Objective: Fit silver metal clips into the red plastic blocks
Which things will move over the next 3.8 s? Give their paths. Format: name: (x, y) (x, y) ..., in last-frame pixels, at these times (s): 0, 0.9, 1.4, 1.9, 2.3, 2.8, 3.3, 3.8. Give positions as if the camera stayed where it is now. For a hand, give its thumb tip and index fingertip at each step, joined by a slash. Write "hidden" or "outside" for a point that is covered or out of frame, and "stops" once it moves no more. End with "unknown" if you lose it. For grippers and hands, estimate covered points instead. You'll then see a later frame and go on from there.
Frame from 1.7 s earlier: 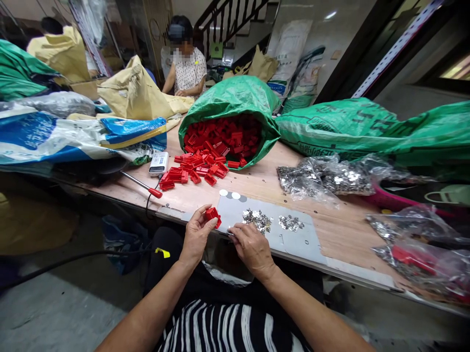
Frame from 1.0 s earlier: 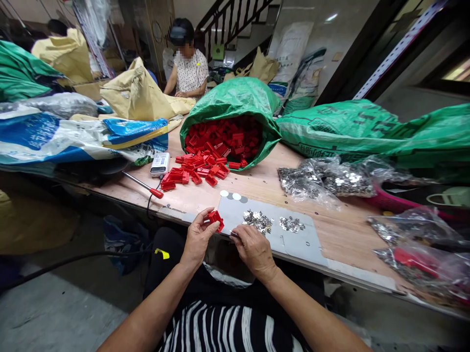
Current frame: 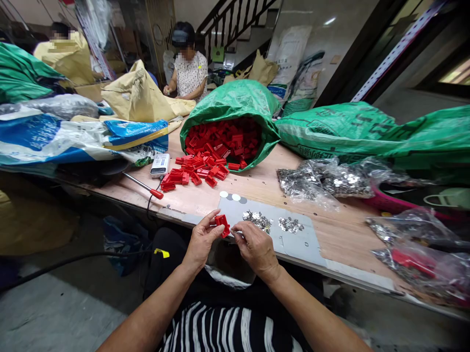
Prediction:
red plastic block: (222, 225) (228, 228) (225, 227) (220, 224) (220, 224) (221, 225) (218, 226) (231, 237)
small screwdriver with yellowish handle: hidden hidden (245, 232) (236, 232) (230, 232) (228, 232) (242, 227) (243, 240)
left hand: (224, 226)/(219, 209) (229, 228)/(228, 214) (229, 235)/(224, 211) (224, 231)/(229, 216) (225, 232)/(228, 218) (226, 232)/(229, 219) (225, 233)/(224, 220) (227, 228)/(227, 233)
right hand: (235, 232)/(232, 232) (236, 239)/(231, 237) (233, 233)/(236, 227) (237, 233)/(231, 229) (235, 233)/(229, 231) (233, 232)/(228, 233) (241, 230)/(234, 227) (241, 246)/(231, 231)

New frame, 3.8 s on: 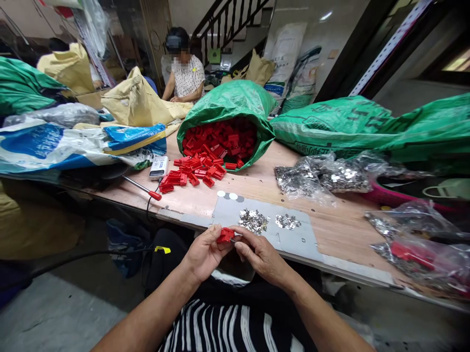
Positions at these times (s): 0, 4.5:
left hand: (221, 226)/(222, 230) (229, 263)/(228, 247)

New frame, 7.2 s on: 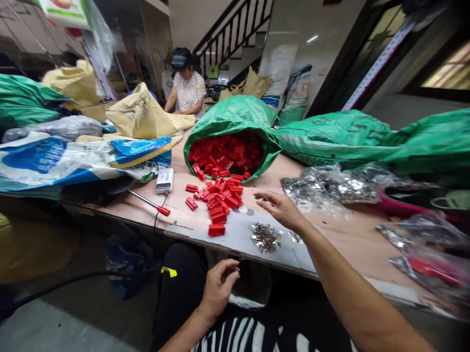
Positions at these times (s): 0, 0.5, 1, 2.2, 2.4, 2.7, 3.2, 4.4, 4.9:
red plastic block: (217, 230) (210, 229) (241, 273) (240, 268) (241, 261) (243, 256) (249, 262) (247, 272) (247, 272)
small screwdriver with yellowish handle: hidden hidden hidden (305, 236) (296, 245) (292, 256) (290, 272) hidden (280, 271)
silver metal clip: hidden hidden hidden (287, 237) (279, 247) (275, 259) (270, 269) (261, 269) (264, 268)
left hand: (236, 273)/(239, 265) (221, 234)/(218, 222) (252, 262)/(254, 263) (261, 263)/(247, 250) (256, 259)/(251, 247) (264, 274)/(246, 251) (265, 282)/(258, 252) (263, 285)/(258, 262) (264, 287)/(259, 264)
right hand: (258, 200)/(253, 196) (317, 253)/(313, 251) (303, 236)/(295, 233) (292, 238)/(289, 238) (282, 247)/(280, 248) (279, 258)/(277, 260) (275, 272)/(271, 273) (269, 274)/(262, 277) (266, 272)/(270, 275)

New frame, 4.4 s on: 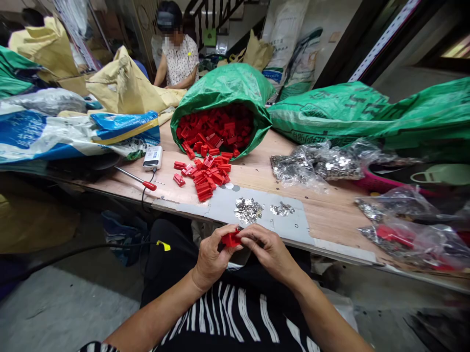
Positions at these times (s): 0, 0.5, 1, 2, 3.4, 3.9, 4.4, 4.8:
red plastic block: (231, 240) (231, 240) (231, 241) (236, 251) (215, 227) (218, 221) (222, 219) (223, 222)
small screwdriver with yellowish handle: hidden (255, 235) (252, 234) (252, 240) hidden (248, 212) (244, 217) (241, 221)
silver metal clip: hidden hidden hidden hidden (236, 210) (234, 210) (229, 225) (232, 224)
left hand: (239, 246)/(236, 227) (239, 247)/(236, 229) (240, 247)/(237, 229) (242, 261)/(239, 242) (211, 221)/(215, 221) (219, 220)/(216, 205) (223, 221)/(221, 204) (225, 223)/(223, 208)
right hand: (244, 237)/(238, 240) (242, 235)/(246, 238) (238, 238)/(247, 238) (244, 252)/(246, 244) (240, 212)/(240, 212) (239, 213)/(234, 212) (232, 227)/(228, 230) (235, 226)/(232, 220)

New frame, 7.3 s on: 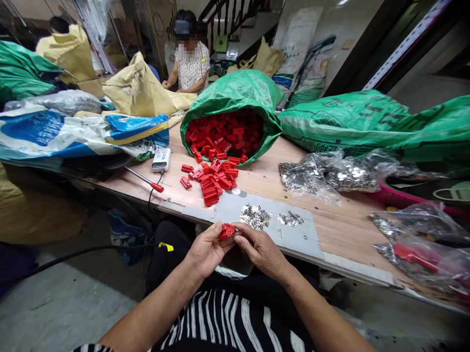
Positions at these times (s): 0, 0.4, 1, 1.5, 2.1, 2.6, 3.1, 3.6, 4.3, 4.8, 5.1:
red plastic block: (226, 231) (227, 234) (224, 241) hidden hidden hidden hidden hidden hidden hidden hidden
red plastic block: (211, 200) (211, 200) (211, 200) (211, 199) (231, 254) (232, 251) (234, 243) (232, 241) (233, 244) stops
silver metal clip: hidden hidden hidden hidden hidden (280, 218) (279, 218) (242, 236) stops
left hand: (222, 223)/(226, 224) (221, 225)/(226, 226) (234, 248)/(231, 236) (216, 228)/(224, 232) (230, 247)/(233, 241) (233, 248)/(232, 238) (239, 249)/(235, 234) (237, 250)/(234, 231) (237, 249)/(237, 234) stops
right hand: (236, 237)/(227, 225) (235, 237)/(226, 229) (223, 210)/(219, 203) (218, 197)/(214, 195) (269, 227)/(265, 223) (284, 220)/(280, 218) (280, 220)/(279, 219) (245, 239)/(244, 241) (246, 241)/(242, 242) stops

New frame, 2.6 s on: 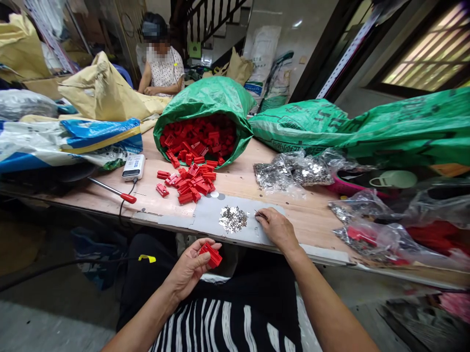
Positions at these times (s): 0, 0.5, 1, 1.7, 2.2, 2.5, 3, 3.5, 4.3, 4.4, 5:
red plastic block: (210, 255) (211, 246) (209, 245) (210, 248) stops
silver metal clip: (256, 215) (255, 216) (219, 238) (218, 239) (217, 239) (218, 240) (218, 241) (219, 239) hidden hidden hidden
right hand: (259, 217)/(256, 216) (255, 217)/(254, 217) (222, 241)/(221, 243) (223, 242)/(219, 244) (222, 244)/(219, 247) (221, 245)/(219, 247) (222, 246)/(219, 251) (227, 242)/(227, 244) (224, 248)/(222, 249) (224, 248)/(223, 250) (226, 250)/(227, 253)

